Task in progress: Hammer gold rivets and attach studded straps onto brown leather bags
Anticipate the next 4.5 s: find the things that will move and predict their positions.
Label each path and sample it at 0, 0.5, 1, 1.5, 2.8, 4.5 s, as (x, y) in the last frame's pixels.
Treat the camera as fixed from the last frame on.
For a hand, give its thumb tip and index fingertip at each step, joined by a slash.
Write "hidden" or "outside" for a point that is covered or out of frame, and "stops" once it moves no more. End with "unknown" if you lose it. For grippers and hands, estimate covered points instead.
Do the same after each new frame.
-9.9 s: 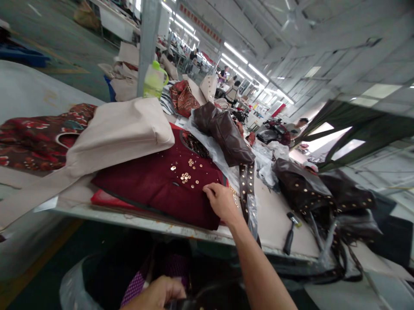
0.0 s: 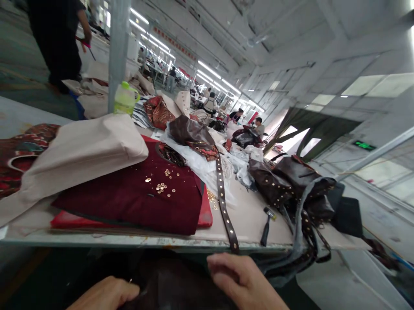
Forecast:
brown leather bag: hidden hidden (171, 280) outside outside (192, 262)
small brown leather zipper pull: hidden hidden (187, 180) outside hidden (207, 220)

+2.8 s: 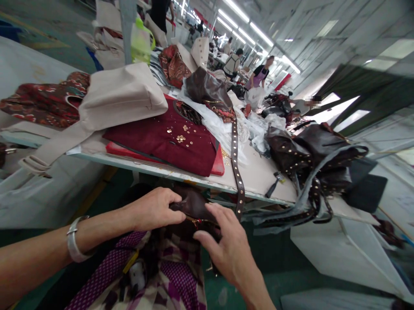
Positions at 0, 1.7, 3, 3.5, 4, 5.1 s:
brown leather bag: (196, 215) (206, 192) (193, 198) (202, 189) (199, 186) (193, 205)
small black-handled hammer: (274, 184) (278, 186) (218, 182) (273, 179) (260, 174) (265, 182)
small brown leather zipper pull: hidden (219, 168) hidden (213, 158) (212, 160) (213, 180)
left hand: (182, 217)/(172, 220) (200, 172)/(209, 164) (198, 176)/(201, 169) (193, 168)/(201, 164) (192, 169)/(190, 158) (183, 199)/(183, 198)
right hand: (202, 229)/(207, 207) (273, 195)/(275, 199) (225, 204)/(224, 190) (270, 192)/(276, 190) (262, 184)/(269, 182) (231, 162)/(231, 168)

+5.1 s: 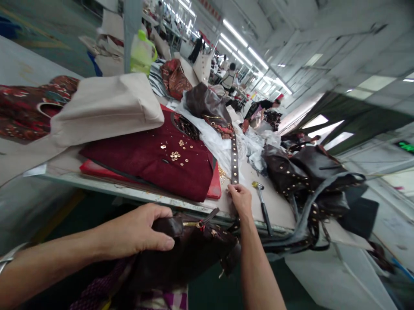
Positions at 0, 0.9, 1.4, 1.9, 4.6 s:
brown leather bag: (184, 252) (167, 305) (182, 294) (195, 302) (188, 259)
left hand: (173, 244)/(173, 239) outside/(161, 298) unknown
right hand: (230, 185)/(230, 190) (164, 295)/(165, 305) outside outside (181, 164)/(180, 164)

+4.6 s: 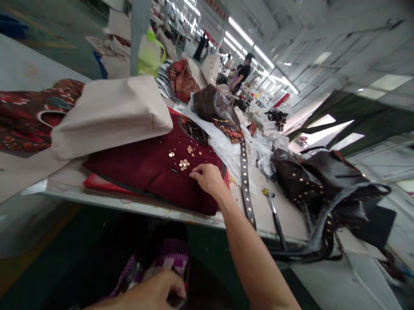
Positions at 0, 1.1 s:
brown leather bag: (201, 291) outside
right hand: (191, 177)/(190, 176) outside

